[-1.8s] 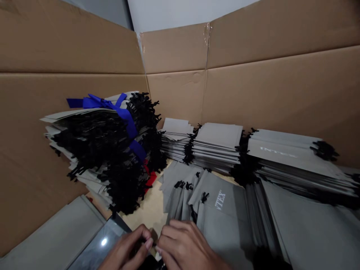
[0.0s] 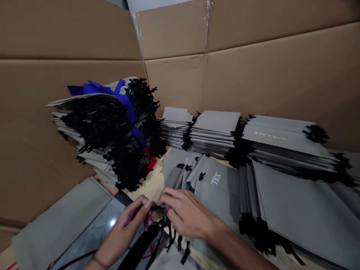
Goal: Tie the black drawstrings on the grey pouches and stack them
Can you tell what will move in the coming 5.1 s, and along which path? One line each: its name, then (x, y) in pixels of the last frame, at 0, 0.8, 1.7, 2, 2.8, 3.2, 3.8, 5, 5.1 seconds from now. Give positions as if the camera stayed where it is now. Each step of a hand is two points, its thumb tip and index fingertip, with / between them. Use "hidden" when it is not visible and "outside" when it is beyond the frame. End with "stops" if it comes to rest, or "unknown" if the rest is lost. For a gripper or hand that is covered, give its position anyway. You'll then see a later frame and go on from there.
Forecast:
black drawstring: (157, 209) (173, 224) (169, 221) (164, 226) (170, 220) (172, 221) (173, 224) (168, 219) (169, 218)
left hand: (153, 204)/(150, 218) (168, 221)/(173, 223) (165, 230)/(168, 226) (167, 228)/(169, 226) (163, 232)/(169, 226) (163, 230)/(168, 227) (172, 224)/(169, 221) (167, 227)/(157, 214) (165, 224)/(158, 214)
right hand: (168, 208)/(160, 211) (189, 212)/(180, 213) (180, 203)/(166, 200) (181, 201)/(171, 195) (179, 231)/(173, 228) (181, 230)/(175, 231) (183, 228)/(176, 226) (174, 228)/(170, 225) (175, 227)/(171, 224)

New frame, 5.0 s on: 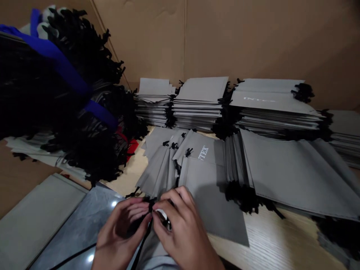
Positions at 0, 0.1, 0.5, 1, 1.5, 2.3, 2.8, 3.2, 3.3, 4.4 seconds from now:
black drawstring: (151, 205) (151, 204) (151, 206) (152, 207) (151, 210) (149, 223) stops
left hand: (150, 214)/(138, 203) (147, 211)/(141, 202) (149, 215)/(143, 204) (149, 221)/(146, 214) (149, 218)/(152, 197) (142, 229)/(132, 224) (139, 233)/(131, 217) (149, 226)/(136, 213) (151, 221)/(138, 213) (136, 229)/(144, 215)
right hand: (158, 212)/(153, 211) (159, 212)/(154, 211) (158, 215)/(152, 210) (159, 216)/(153, 214) (162, 221)/(153, 217) (160, 227)/(151, 224) (160, 226)/(152, 223) (158, 225)/(146, 223) (160, 226)/(146, 224) (159, 227)/(150, 226)

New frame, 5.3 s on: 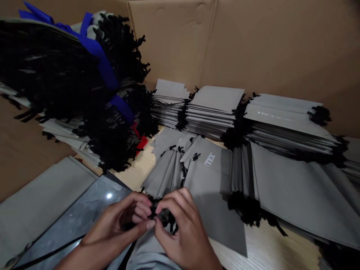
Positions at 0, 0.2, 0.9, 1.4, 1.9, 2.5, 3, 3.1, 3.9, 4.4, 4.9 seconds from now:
black drawstring: (154, 210) (150, 211) (146, 206) (145, 203) (149, 200) (147, 204) (148, 205) (148, 204) (142, 204) (146, 204) (142, 204)
left hand: (154, 219)/(151, 209) (151, 219)/(148, 209) (150, 215)/(146, 207) (145, 212)/(141, 206) (149, 212)/(146, 198) (143, 208)/(145, 210) (142, 210)/(146, 207) (143, 211)/(146, 208) (139, 212)/(145, 215) (133, 214)/(145, 204) unknown
right hand: (161, 216)/(157, 213) (158, 219)/(155, 216) (155, 213)/(146, 208) (149, 207)/(150, 206) (149, 207)/(156, 210) (151, 206)/(152, 209) (150, 206)/(154, 210) (149, 205)/(153, 209) (148, 212)/(150, 215) (148, 207)/(151, 209) (149, 207)/(145, 209)

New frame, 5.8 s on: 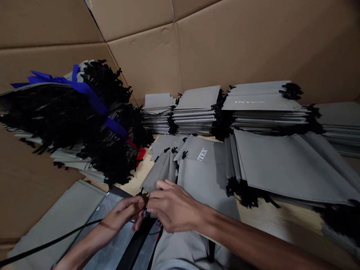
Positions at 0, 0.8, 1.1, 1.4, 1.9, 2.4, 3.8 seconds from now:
black drawstring: (146, 202) (144, 210) (144, 213) (150, 211) (150, 224) (151, 230) (157, 230)
left hand: (144, 203)/(139, 215) (136, 205)/(130, 223) (138, 209)/(131, 227) (143, 215)/(147, 226) (153, 222)/(157, 231) (156, 225)/(160, 229) (156, 225)/(162, 229)
right hand: (150, 212)/(155, 216) (152, 212)/(154, 216) (153, 212)/(154, 216) (152, 215)/(151, 214) (157, 213)/(146, 214) (159, 250)/(145, 232) (163, 231)/(160, 232)

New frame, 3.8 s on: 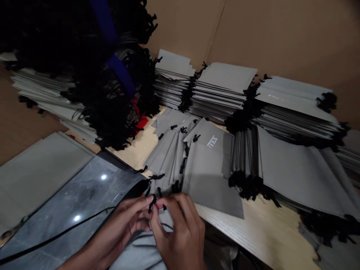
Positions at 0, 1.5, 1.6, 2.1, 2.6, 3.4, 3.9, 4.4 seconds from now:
black drawstring: (153, 203) (157, 205) (157, 205) (155, 196) (154, 197) (161, 205) stops
left hand: (153, 198)/(156, 201) (155, 209)/(152, 199) (157, 209)/(155, 194) (152, 206)/(159, 191) (152, 204)/(155, 201) (162, 202)/(164, 196) (161, 205)/(163, 197) (159, 209)/(162, 202)
right hand: (160, 206)/(158, 206) (165, 211)/(160, 208) (164, 211)/(160, 207) (159, 211)/(157, 210) (158, 196)/(158, 200) (167, 213)/(165, 210) (167, 211)/(166, 208) (168, 210)/(166, 207)

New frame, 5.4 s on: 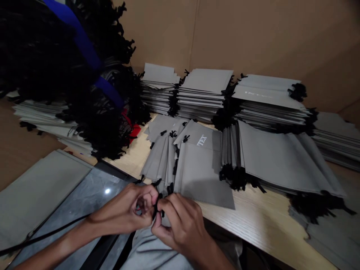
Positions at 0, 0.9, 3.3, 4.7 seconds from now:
black drawstring: (156, 207) (153, 204) (132, 193) (134, 192)
left hand: (149, 215)/(152, 210) (139, 203)/(136, 200) (127, 194)/(124, 196) (131, 191)/(128, 199)
right hand: (164, 211)/(158, 207) (163, 210)/(158, 206) (137, 196)/(135, 193) (144, 202)/(140, 202)

